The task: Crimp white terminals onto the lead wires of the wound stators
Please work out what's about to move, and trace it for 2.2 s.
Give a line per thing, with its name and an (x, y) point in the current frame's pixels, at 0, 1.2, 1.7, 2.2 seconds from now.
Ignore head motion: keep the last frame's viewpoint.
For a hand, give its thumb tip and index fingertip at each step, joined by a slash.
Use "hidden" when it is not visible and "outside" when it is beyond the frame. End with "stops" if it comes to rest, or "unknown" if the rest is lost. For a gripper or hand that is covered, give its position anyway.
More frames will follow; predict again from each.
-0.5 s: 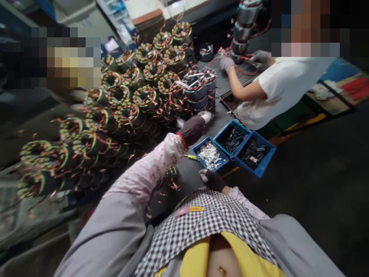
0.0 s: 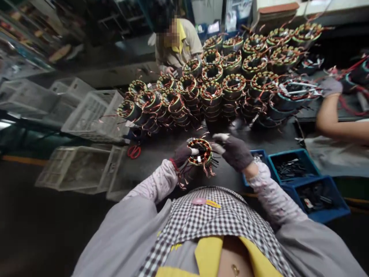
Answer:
left hand: (199, 152)/(202, 143) (200, 168)/(199, 166) unknown
right hand: (214, 146)/(212, 140) (199, 148)/(204, 153) (196, 155)/(198, 153) (200, 154)/(199, 151)

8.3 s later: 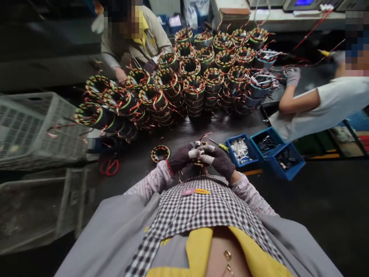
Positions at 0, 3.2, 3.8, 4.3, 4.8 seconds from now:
wound stator with lead wires: (199, 156) (157, 155) stops
left hand: (206, 154)/(210, 150) (204, 165)/(204, 161) (200, 162)/(200, 161) (193, 159)/(194, 155) (186, 149)/(188, 152)
right hand: (200, 160)/(199, 154) (200, 152)/(199, 150) (199, 150)/(198, 150) (203, 154)/(197, 151) (203, 153)/(197, 149)

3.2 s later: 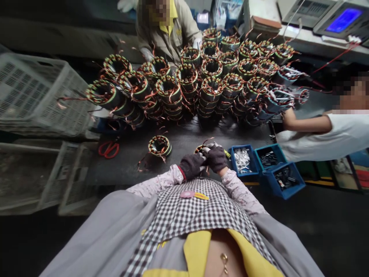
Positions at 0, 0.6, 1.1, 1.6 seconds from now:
left hand: (205, 167)/(205, 163) (202, 163)/(202, 163) (196, 160)/(197, 155) (191, 148)/(191, 151)

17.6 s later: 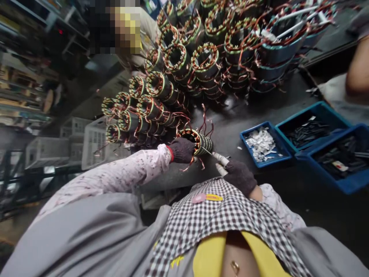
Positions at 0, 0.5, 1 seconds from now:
left hand: (194, 158)/(189, 151) (202, 161)/(189, 156) (201, 158)/(192, 155)
right hand: (218, 166)/(214, 154) (218, 173)/(212, 162) (211, 158)/(204, 155)

